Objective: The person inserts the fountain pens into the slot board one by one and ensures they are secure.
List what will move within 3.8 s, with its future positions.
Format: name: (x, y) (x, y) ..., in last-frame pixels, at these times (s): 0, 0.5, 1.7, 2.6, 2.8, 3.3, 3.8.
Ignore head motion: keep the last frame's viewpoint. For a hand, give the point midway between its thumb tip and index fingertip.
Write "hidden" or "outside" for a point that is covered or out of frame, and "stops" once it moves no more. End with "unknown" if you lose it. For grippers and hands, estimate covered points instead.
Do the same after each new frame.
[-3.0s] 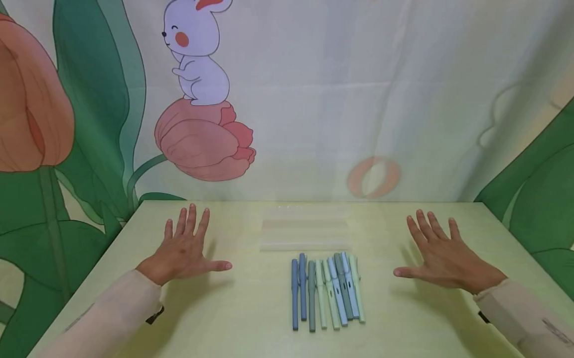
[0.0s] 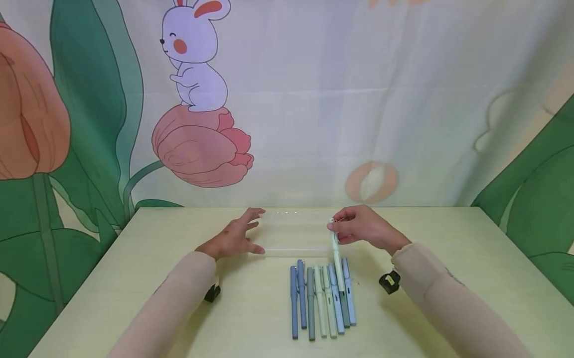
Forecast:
pale green fountain pen: (337, 256) (315, 242) (279, 217) (272, 222) stops
right hand: (327, 223) (305, 208) (276, 188) (269, 195) (270, 197) (271, 198) (280, 192)

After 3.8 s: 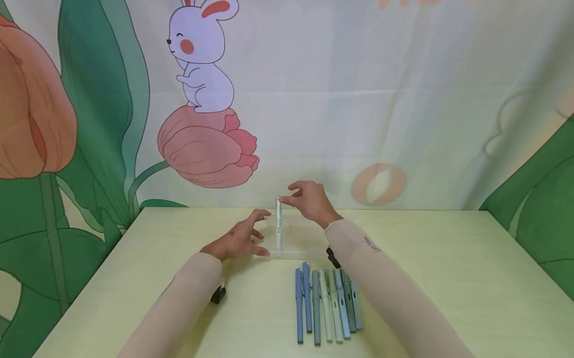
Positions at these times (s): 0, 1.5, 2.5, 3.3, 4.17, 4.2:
light blue fountain pen: (357, 306) (357, 306) (369, 301) (372, 296) (346, 255) (345, 254)
right hand: (285, 194) (351, 243) (346, 259) (350, 255) (334, 218) (333, 216)

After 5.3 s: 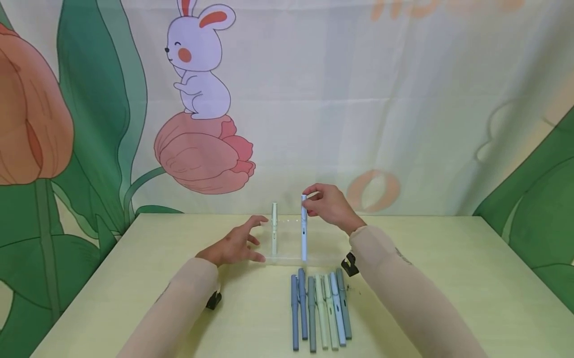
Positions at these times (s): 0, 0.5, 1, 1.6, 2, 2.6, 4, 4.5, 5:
light blue fountain pen: (304, 228) (294, 223) (285, 220) (283, 222) (284, 224) stops
right hand: (302, 198) (293, 195) (285, 192) (283, 195) (283, 198) (283, 203) (331, 234) (336, 251) (334, 261)

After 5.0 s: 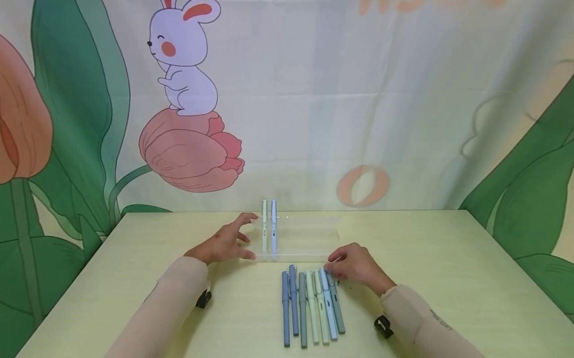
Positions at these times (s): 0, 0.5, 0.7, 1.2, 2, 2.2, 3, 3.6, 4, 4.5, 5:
gray-green fountain pen: (335, 299) (343, 302) (344, 303) (350, 300) (342, 279) (339, 267) (318, 240) (300, 221) (292, 218) (285, 219) (284, 223)
right hand: (324, 259) (327, 264) (329, 265) (331, 264) (331, 241) (331, 232) (317, 210) (302, 194) (295, 192) (289, 194) (286, 199)

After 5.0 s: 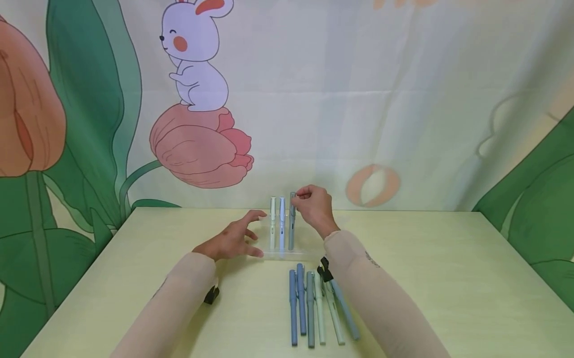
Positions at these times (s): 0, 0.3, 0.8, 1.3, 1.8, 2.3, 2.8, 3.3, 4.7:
light blue fountain pen: (344, 305) (344, 305) (344, 305) (344, 305) (344, 305) (344, 305) (344, 305) (344, 305) (336, 272)
right hand: (295, 197) (294, 200) (289, 197) (288, 198) (283, 203) (291, 236) (323, 250) (329, 257) (324, 236)

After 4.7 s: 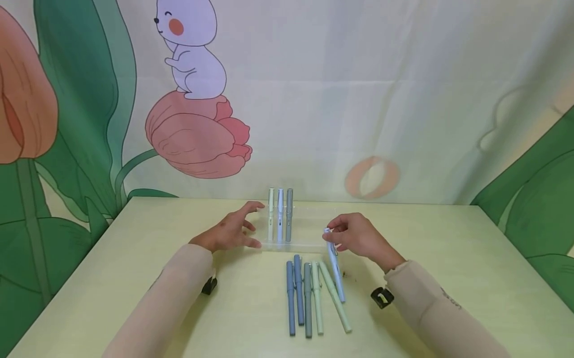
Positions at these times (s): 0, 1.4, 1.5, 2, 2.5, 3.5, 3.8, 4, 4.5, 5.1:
light blue fountain pen: (335, 266) (303, 205) (303, 206) (299, 212) stops
right hand: (322, 230) (300, 180) (299, 180) (296, 185) (296, 189) (295, 191) (299, 188) (304, 189) (316, 225) (322, 248)

